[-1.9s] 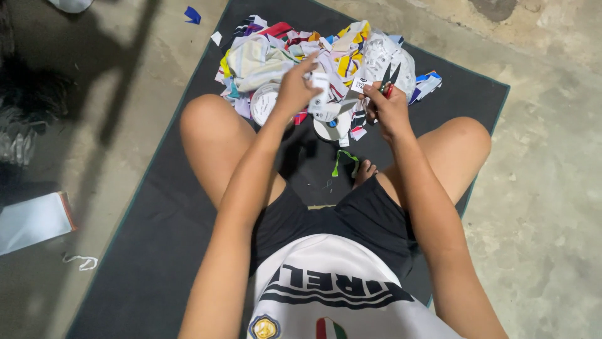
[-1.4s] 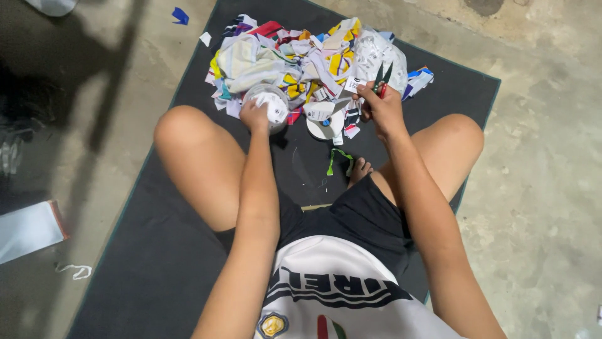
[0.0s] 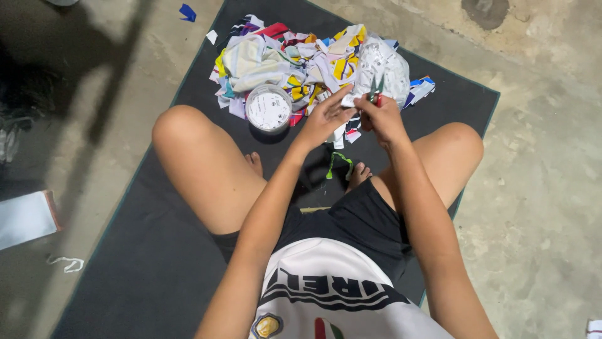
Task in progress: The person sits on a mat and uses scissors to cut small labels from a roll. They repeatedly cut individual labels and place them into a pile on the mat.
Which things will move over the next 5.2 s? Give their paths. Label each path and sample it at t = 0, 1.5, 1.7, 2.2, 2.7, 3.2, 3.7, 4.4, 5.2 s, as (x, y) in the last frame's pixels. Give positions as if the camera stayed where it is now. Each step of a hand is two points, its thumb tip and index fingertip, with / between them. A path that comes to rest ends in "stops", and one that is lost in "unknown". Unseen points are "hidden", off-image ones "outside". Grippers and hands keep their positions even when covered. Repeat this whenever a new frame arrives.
red-handled thread snips: (374, 92) (357, 143) (355, 147) (368, 135) (361, 131) (353, 131) stops
roll of white label ribbon: (342, 111) (337, 124) (334, 124) stops
left hand: (354, 113)/(350, 83) (338, 118)/(340, 94) (333, 120)/(332, 93) (332, 117)/(337, 95) (336, 137)/(340, 109) stops
right hand: (356, 98)/(360, 106) (339, 146)/(341, 146) (335, 152)/(337, 153) (348, 139)/(348, 130) (356, 132)/(366, 138) (347, 125)/(359, 131) stops

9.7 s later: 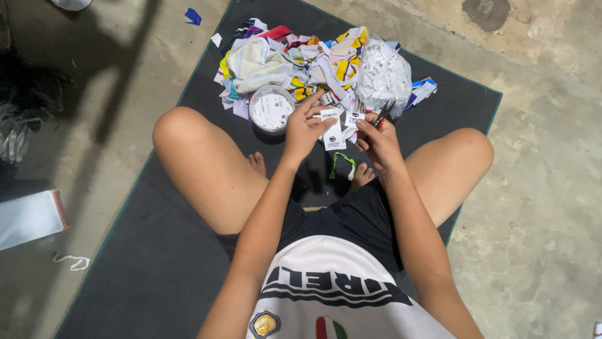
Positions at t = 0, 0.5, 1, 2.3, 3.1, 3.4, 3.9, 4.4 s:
red-handled thread snips: (380, 118) (367, 126) (362, 130) (385, 118) (386, 118) (385, 118) (382, 116) (366, 123)
roll of white label ribbon: (351, 121) (337, 124) (334, 125) (334, 123) (329, 122) (329, 121) (327, 121) (340, 120)
white printed cut label: (332, 130) (327, 130) (324, 126) (321, 125) (271, 104) (271, 105) (271, 105) hidden
left hand: (333, 120)/(321, 91) (328, 116)/(317, 96) (326, 109)/(319, 97) (327, 121)/(325, 118) (279, 114)/(276, 113) (277, 123)/(274, 125) (315, 119)/(314, 124) (342, 113)/(348, 100)
right hand: (359, 121)/(359, 122) (346, 131)/(347, 129) (341, 135)/(345, 135) (362, 119)/(367, 123) (365, 117)/(369, 121) (363, 118)/(369, 122) (361, 116)/(365, 121) (345, 129)/(349, 132)

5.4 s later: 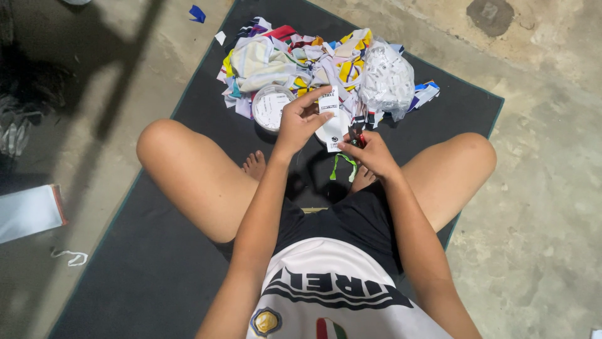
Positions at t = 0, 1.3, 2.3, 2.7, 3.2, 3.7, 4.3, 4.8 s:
roll of white label ribbon: (331, 122) (341, 132) stops
left hand: (332, 114)/(329, 88) (341, 141)/(347, 111) stops
right hand: (341, 146)/(343, 142) (355, 130)/(365, 134) stops

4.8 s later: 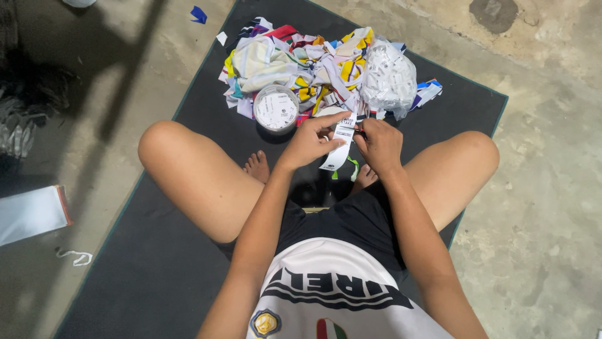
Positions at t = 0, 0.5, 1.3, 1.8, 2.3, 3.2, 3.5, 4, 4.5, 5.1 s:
red-handled thread snips: (358, 131) (358, 131) (359, 134) (359, 134) (358, 132) (370, 126) (379, 124) (398, 115) (378, 114) (388, 116)
roll of white label ribbon: (342, 130) (342, 130) (341, 120) (341, 120) (341, 119) (341, 116) (342, 115) (334, 118) stops
white printed cut label: hidden hidden (340, 151) (340, 151) (339, 150) (337, 147) (344, 139) (364, 130) (351, 126) (352, 123)
left hand: (342, 142)/(348, 112) (342, 142)/(348, 113) (344, 143)/(349, 115) (343, 143)/(349, 116) (342, 142)/(347, 114) (340, 136)/(341, 107) (343, 127)/(343, 106) (358, 145)/(358, 130) (351, 129)/(351, 125) (351, 130)/(349, 134)
right hand: (352, 130)/(363, 135) (352, 129)/(364, 134) (350, 133)/(361, 134) (349, 133)/(361, 134) (350, 133)/(362, 135) (348, 134)/(346, 132) (357, 129)/(355, 129) (377, 117)/(379, 123) (366, 119)/(360, 117) (374, 116)/(363, 113)

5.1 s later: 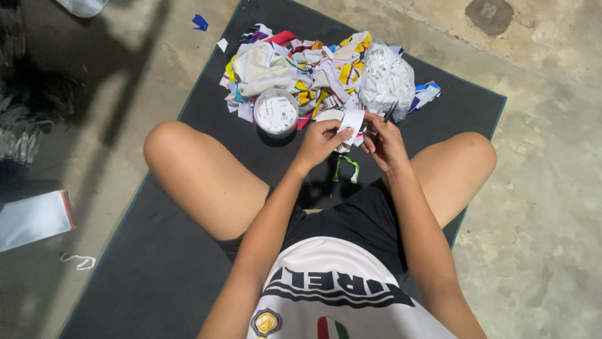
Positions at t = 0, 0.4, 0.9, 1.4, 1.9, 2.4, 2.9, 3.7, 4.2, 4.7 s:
red-handled thread snips: (387, 117) (389, 120) (398, 117) (399, 118) (408, 115) (415, 116) (416, 116) (417, 120) (418, 120) (404, 118)
roll of white label ribbon: (330, 119) (333, 120) (334, 119) (335, 119) (335, 121) (336, 122) (335, 122) (337, 138) (338, 137) (338, 129)
white printed cut label: (351, 124) (359, 128) (364, 125) (366, 121) (370, 127) (370, 128) (370, 129) (363, 121) (365, 121) (369, 125)
left hand: (350, 131)/(349, 135) (357, 139)/(350, 144) (355, 140)/(354, 134) (353, 141)/(352, 122) (351, 147)/(354, 132) (347, 149)/(350, 137) (349, 149)/(351, 138) (338, 130)/(338, 120) (339, 132)/(339, 121) (345, 136)/(345, 116)
right hand: (373, 118)/(362, 114) (367, 122)/(367, 122) (370, 118)/(376, 119) (370, 121)/(381, 115) (383, 116)/(392, 108) (389, 114)/(401, 107) (388, 114)/(400, 109) (392, 115)/(397, 115) (393, 115)/(399, 117) (378, 118)/(383, 119)

